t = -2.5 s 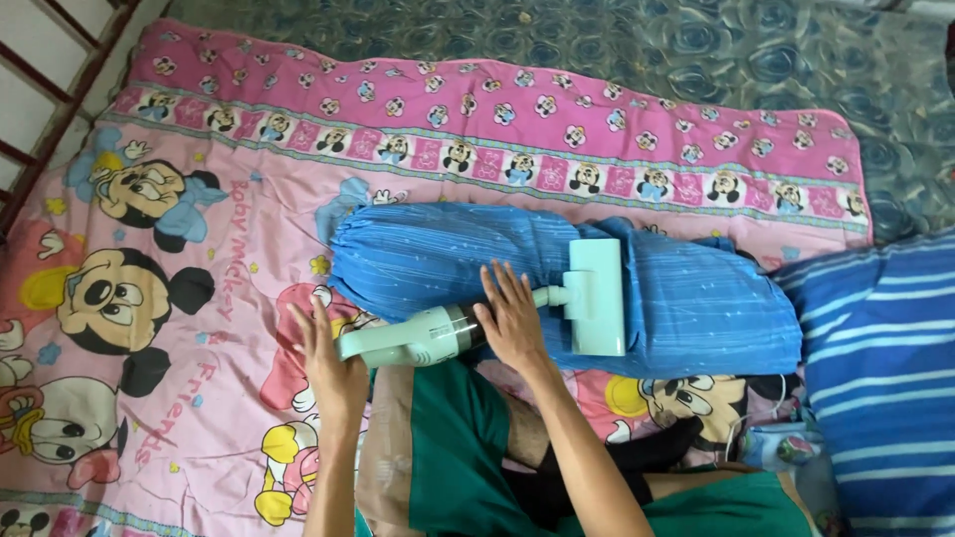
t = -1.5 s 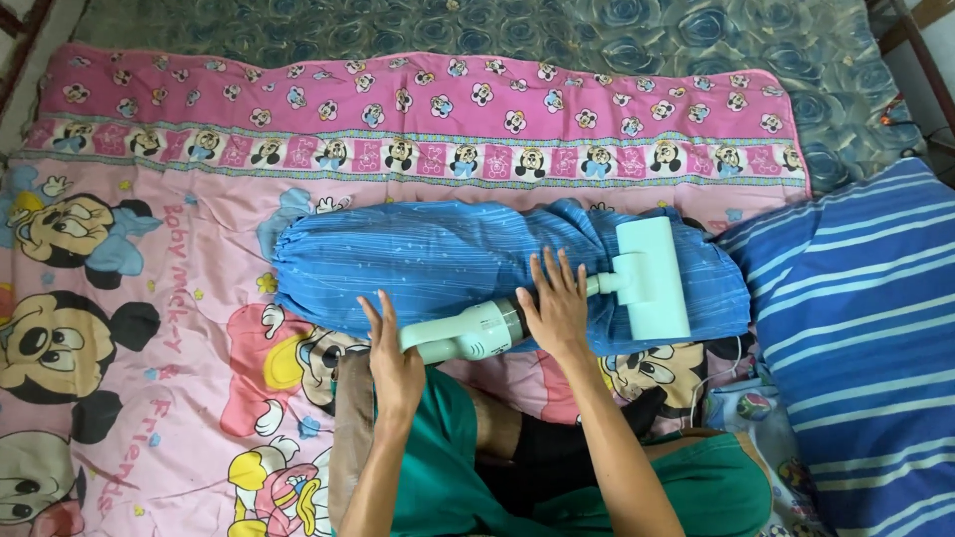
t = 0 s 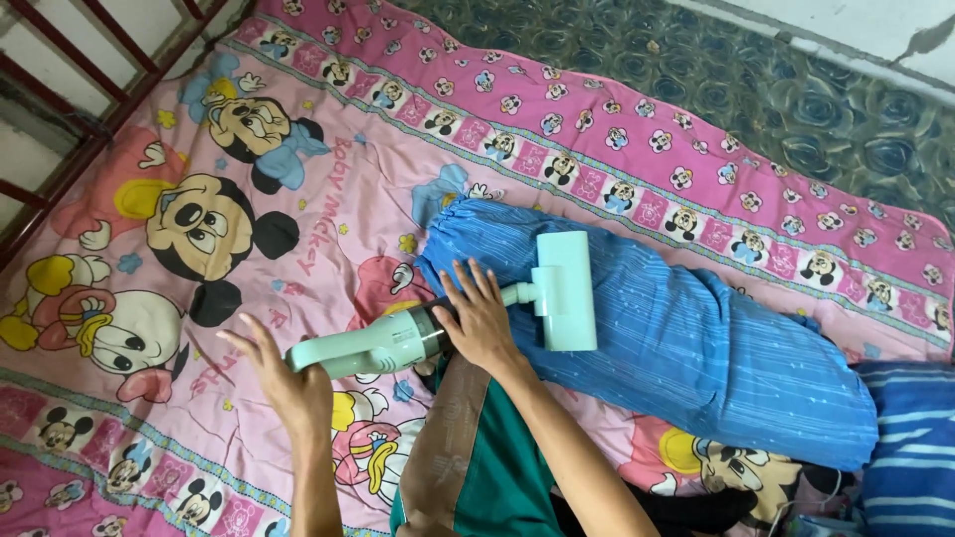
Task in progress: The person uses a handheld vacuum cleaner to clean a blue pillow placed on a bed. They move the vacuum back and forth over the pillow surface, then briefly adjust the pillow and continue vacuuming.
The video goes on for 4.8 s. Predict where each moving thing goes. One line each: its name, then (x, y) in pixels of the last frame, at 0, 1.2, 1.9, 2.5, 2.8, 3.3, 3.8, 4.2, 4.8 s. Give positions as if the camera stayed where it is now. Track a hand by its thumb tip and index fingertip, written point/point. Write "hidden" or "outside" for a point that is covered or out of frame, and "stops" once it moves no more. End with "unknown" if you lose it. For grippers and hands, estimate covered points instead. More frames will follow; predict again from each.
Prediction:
mint green handheld vacuum cleaner: (422, 331) (639, 368) (630, 367) (516, 336) (445, 330) (441, 326) (528, 331) (598, 347) (679, 373)
left hand: (301, 376)/(239, 317) (540, 364)/(530, 298) (519, 345)/(492, 289) (412, 340)/(370, 285) (333, 369)/(263, 308) (321, 373)/(264, 312) (424, 324)/(394, 281) (497, 346)/(484, 282) (585, 360)/(590, 299)
right hand: (435, 308)/(440, 270) (649, 350)/(675, 313) (647, 351)/(663, 312) (529, 315)/(543, 274) (458, 302)/(467, 259) (455, 304)/(461, 263) (540, 307)/(547, 276) (611, 322)/(618, 296) (693, 344)/(701, 323)

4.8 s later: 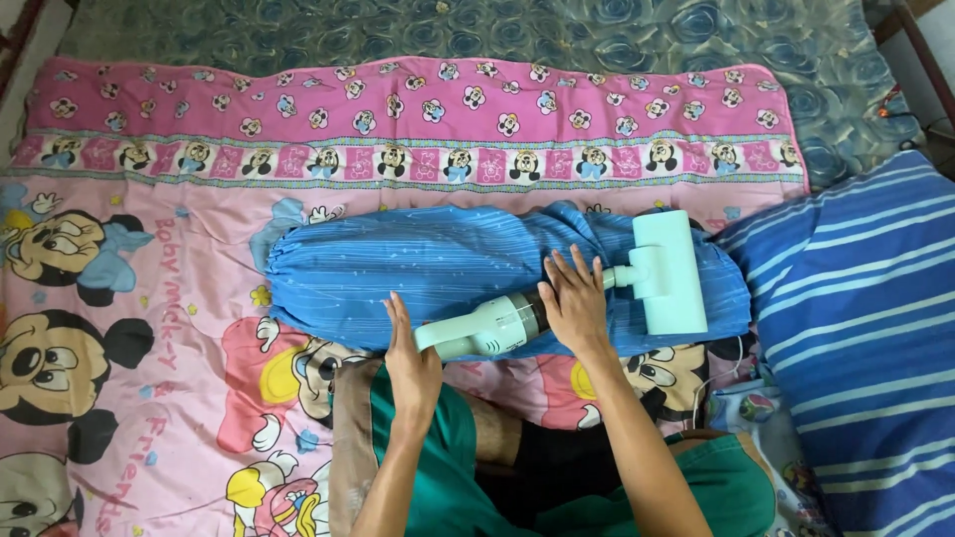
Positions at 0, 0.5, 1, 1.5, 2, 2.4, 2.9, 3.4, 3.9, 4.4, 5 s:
mint green handheld vacuum cleaner: (522, 318) (440, 330) (296, 366) (254, 379) (327, 353) (417, 330) (516, 319) (477, 324) (363, 348) (248, 385) (272, 380)
left hand: (419, 347)/(391, 290) (336, 357)/(287, 317) (172, 449)/(78, 415) (134, 482)/(22, 460) (210, 406)/(130, 384) (306, 354)/(253, 316) (415, 341)/(380, 297) (371, 354)/(330, 299) (248, 395)/(182, 353) (120, 495)/(4, 455) (151, 479)/(74, 430)
right hand: (536, 283)/(545, 258) (451, 294)/(461, 267) (307, 329)/(314, 293) (265, 346)/(264, 304) (337, 319)/(344, 286) (432, 298)/(441, 270) (529, 289)/(541, 264) (487, 292)/(500, 266) (375, 313)/(384, 282) (264, 349)/(268, 313) (288, 344)/(291, 309)

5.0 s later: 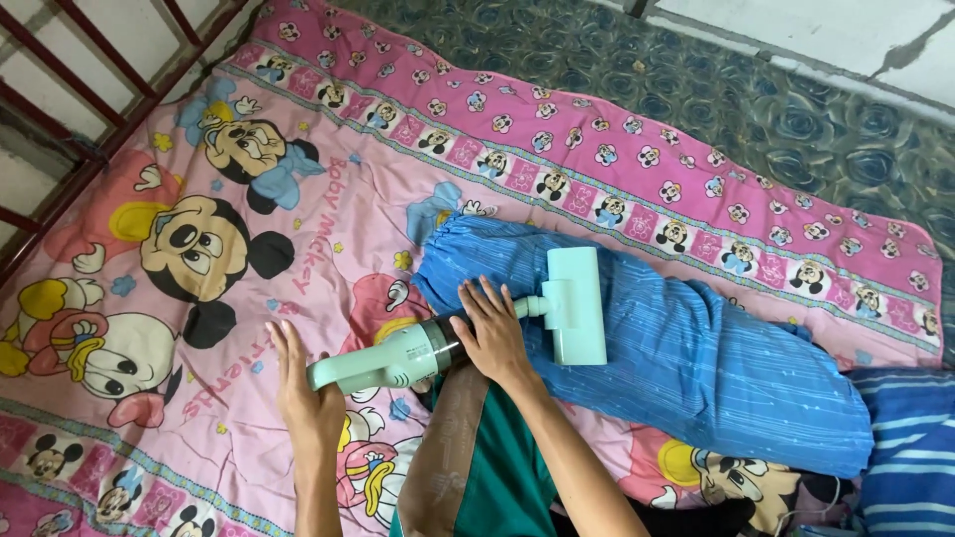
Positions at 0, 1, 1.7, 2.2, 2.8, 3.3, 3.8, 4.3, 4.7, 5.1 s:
mint green handheld vacuum cleaner: (436, 346) (598, 363) (656, 378) (594, 364) (512, 347) (392, 341) (441, 342) (535, 347) (603, 362) (664, 380)
left hand: (315, 392)/(283, 323) (506, 347)/(495, 300) (548, 360)/(546, 299) (492, 342)/(471, 292) (405, 339)/(374, 285) (262, 411)/(170, 340) (327, 350)/(273, 320) (434, 355)/(421, 303) (500, 360)/(509, 305) (561, 372)/(574, 315)
right hand: (453, 319)/(459, 287) (609, 336)/(617, 314) (672, 347)/(684, 331) (611, 330)/(624, 314) (522, 313)/(538, 293) (404, 321)/(409, 279) (455, 320)/(462, 281) (549, 322)/(562, 285) (620, 338)/(634, 304) (681, 354)/(695, 328)

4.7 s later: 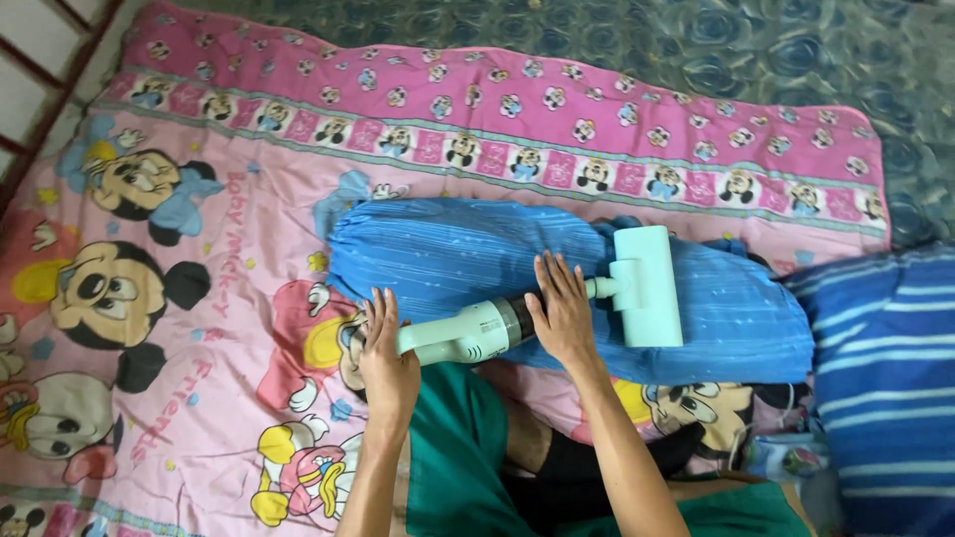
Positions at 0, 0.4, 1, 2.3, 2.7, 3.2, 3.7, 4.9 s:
mint green handheld vacuum cleaner: (506, 324) (573, 328) (523, 331) (316, 358) (361, 349) (454, 330) (552, 328) (429, 332)
left hand: (398, 346)/(388, 289) (465, 344)/(459, 284) (417, 349)/(407, 288) (206, 400)/(143, 372) (256, 389)/(200, 346) (357, 367)/(316, 303) (447, 348)/(428, 286) (324, 358)/(274, 296)
right hand: (524, 295)/(534, 257) (592, 297)/(604, 267) (535, 301)/(552, 273) (343, 328)/(342, 292) (389, 316)/(388, 281) (484, 299)/(486, 269) (582, 296)/(586, 270) (448, 308)/(457, 271)

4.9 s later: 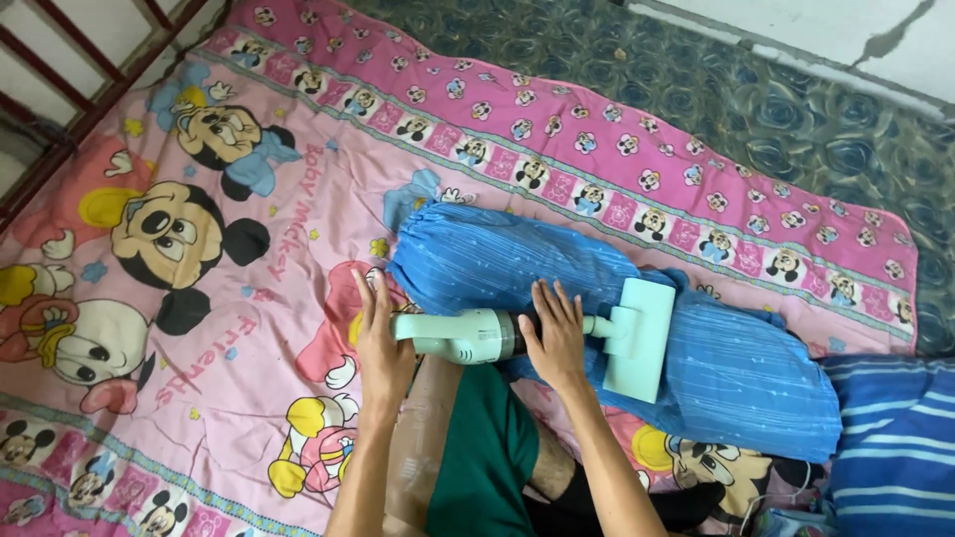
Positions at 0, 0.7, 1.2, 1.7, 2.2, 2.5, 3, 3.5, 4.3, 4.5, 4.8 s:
mint green handheld vacuum cleaner: (503, 336) (373, 331) (360, 331) (451, 328) (540, 339) (580, 350) (644, 366) (615, 361) (447, 325) (406, 325) (342, 328)
left hand: (401, 338)/(378, 268) (260, 347)/(198, 316) (245, 355)/(180, 326) (350, 330)/(319, 291) (441, 345)/(434, 280) (480, 345)/(481, 285) (545, 358)/(561, 302) (513, 352)/(527, 293) (338, 338)/(328, 281) (294, 340)/(275, 295) (221, 380)/(190, 323)
right hand: (518, 316)/(532, 284) (390, 314)/(397, 273) (379, 311)/(384, 270) (472, 305)/(477, 273) (565, 317)/(570, 288) (602, 326)/(610, 298) (670, 342)/(681, 318) (632, 338)/(648, 313) (463, 299)/(472, 266) (422, 298)/(429, 264) (361, 309)/(362, 271)

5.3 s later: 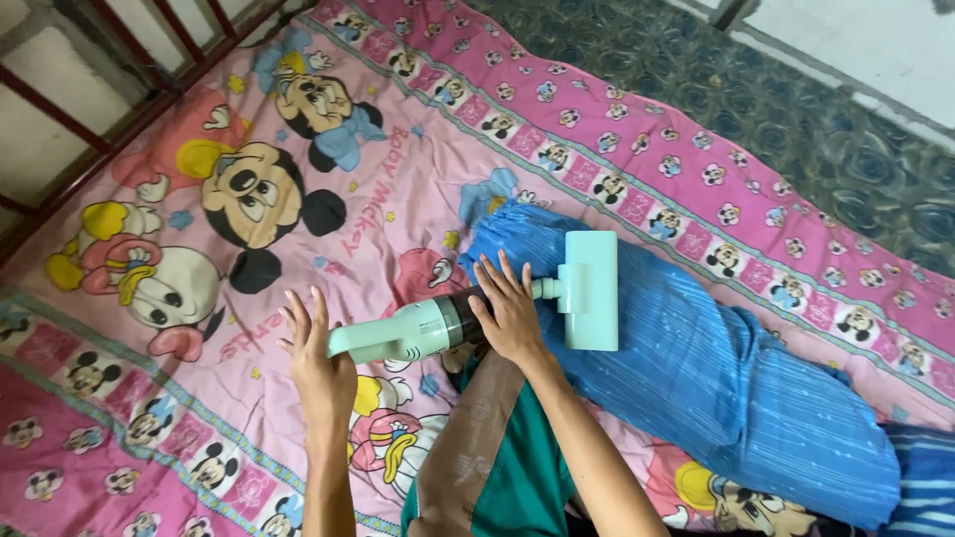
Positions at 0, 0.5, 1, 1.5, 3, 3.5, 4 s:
mint green handheld vacuum cleaner: (448, 322) (501, 327) (591, 351) (656, 382) (555, 350) (437, 337) (505, 339)
left hand: (338, 337)/(316, 290) (399, 319)/(371, 269) (489, 355)/(488, 280) (568, 338)/(546, 295) (447, 361)/(456, 286) (307, 387)/(283, 308) (399, 369)/(387, 299)
right hand: (468, 298)/(473, 265) (522, 303)/(529, 272) (617, 326)/(620, 306) (684, 357)/(685, 340) (575, 315)/(586, 294) (451, 318)/(460, 268) (522, 311)/(529, 278)

